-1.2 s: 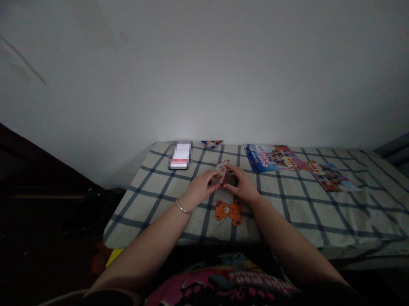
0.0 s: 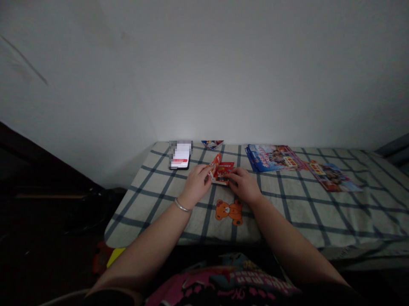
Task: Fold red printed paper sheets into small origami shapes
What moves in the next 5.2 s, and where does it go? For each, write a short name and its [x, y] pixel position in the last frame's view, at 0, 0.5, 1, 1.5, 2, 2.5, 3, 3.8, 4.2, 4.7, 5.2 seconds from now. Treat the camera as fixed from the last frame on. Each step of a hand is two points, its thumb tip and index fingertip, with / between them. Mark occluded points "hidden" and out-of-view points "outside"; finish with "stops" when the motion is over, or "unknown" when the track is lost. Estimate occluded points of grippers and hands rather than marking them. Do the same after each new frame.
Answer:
left hand: [210, 177]/[215, 167] [207, 178]/[211, 163] [209, 179]/[213, 170] [210, 176]/[215, 167] [213, 178]/[219, 171] [215, 179]/[220, 175] [220, 190]/[227, 187] [223, 189]/[226, 188] [221, 188]/[224, 187] stops
right hand: [230, 181]/[223, 176] [225, 186]/[219, 184] [223, 189]/[217, 187] [228, 184]/[222, 182] [230, 180]/[226, 179] [232, 177]/[227, 176] [229, 177]/[226, 175] [228, 176]/[226, 175] [231, 176]/[230, 174] [234, 177]/[235, 179] [231, 176]/[233, 177]

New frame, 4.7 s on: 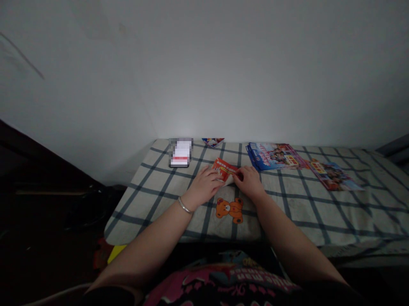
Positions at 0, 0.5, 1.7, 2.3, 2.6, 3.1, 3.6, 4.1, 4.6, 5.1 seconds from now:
right hand: [234, 175]/[236, 177] [232, 174]/[233, 175] [231, 177]/[230, 174] [231, 177]/[226, 172] stops

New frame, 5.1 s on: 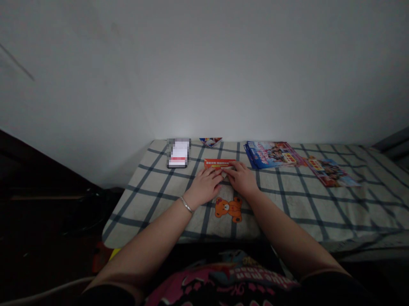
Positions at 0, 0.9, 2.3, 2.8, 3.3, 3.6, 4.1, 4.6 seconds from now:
right hand: [228, 174]/[223, 170] [229, 180]/[224, 178] [235, 174]/[230, 170] [232, 176]/[227, 173] [234, 175]/[229, 172] [238, 172]/[234, 169] [238, 172]/[236, 166] [232, 176]/[230, 174]

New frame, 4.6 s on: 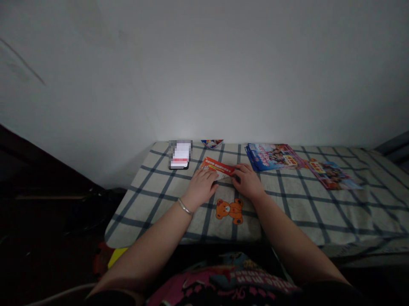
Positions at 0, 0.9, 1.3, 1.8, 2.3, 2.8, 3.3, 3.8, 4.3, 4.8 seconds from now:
left hand: [217, 185]/[219, 177] [217, 182]/[217, 183] [213, 178]/[214, 176] [209, 175]/[212, 166] [211, 177]/[210, 164] [208, 172]/[203, 161] [211, 177]/[215, 168] [218, 187]/[223, 179] [215, 183]/[218, 175] [215, 184]/[217, 173]
right hand: [233, 178]/[231, 176] [228, 180]/[226, 180] [230, 178]/[227, 169] [233, 175]/[232, 163] [232, 177]/[233, 161] [236, 172]/[235, 169] [237, 172]/[236, 170] [237, 174]/[234, 171] [236, 179]/[229, 175] [234, 180]/[230, 179]

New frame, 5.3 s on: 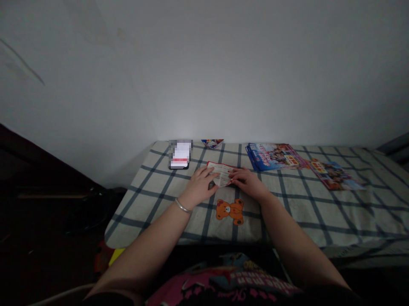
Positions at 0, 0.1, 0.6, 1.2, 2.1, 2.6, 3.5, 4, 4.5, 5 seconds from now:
left hand: [216, 186]/[219, 175] [217, 189]/[222, 178] [218, 194]/[226, 188] [219, 197]/[227, 189] [219, 196]/[226, 191] [220, 194]/[225, 191] [224, 197]/[230, 189] [226, 197]/[230, 188] [227, 194]/[232, 188] [225, 190]/[229, 184]
right hand: [233, 181]/[229, 182] [234, 178]/[231, 179] [235, 174]/[234, 176] [238, 175]/[236, 176] [239, 177]/[235, 180] [234, 173]/[233, 174] [233, 171]/[233, 173] [233, 172]/[233, 173] [232, 171]/[232, 171] [230, 175]/[227, 174]

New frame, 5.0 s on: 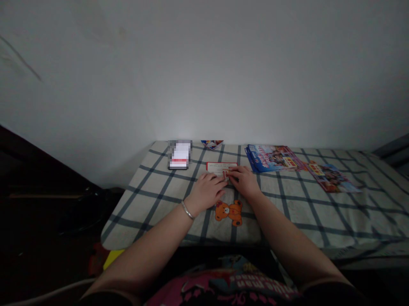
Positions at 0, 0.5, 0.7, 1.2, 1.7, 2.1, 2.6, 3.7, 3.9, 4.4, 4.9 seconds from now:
left hand: [224, 191]/[228, 185] [223, 194]/[226, 185] [223, 194]/[226, 186] [225, 197]/[225, 187] [225, 196]/[225, 186] [225, 196]/[225, 186] [225, 197]/[225, 187] [225, 196]/[225, 186] [225, 195]/[226, 185] [223, 194]/[225, 188] [220, 188]/[220, 180]
right hand: [229, 176]/[227, 175] [230, 178]/[227, 174] [229, 177]/[225, 174] [232, 180]/[228, 179] [236, 185]/[226, 183] [236, 181]/[227, 180] [241, 177]/[233, 173] [235, 182]/[229, 178] [232, 186]/[225, 184] [240, 176]/[235, 172] [240, 175]/[236, 171]

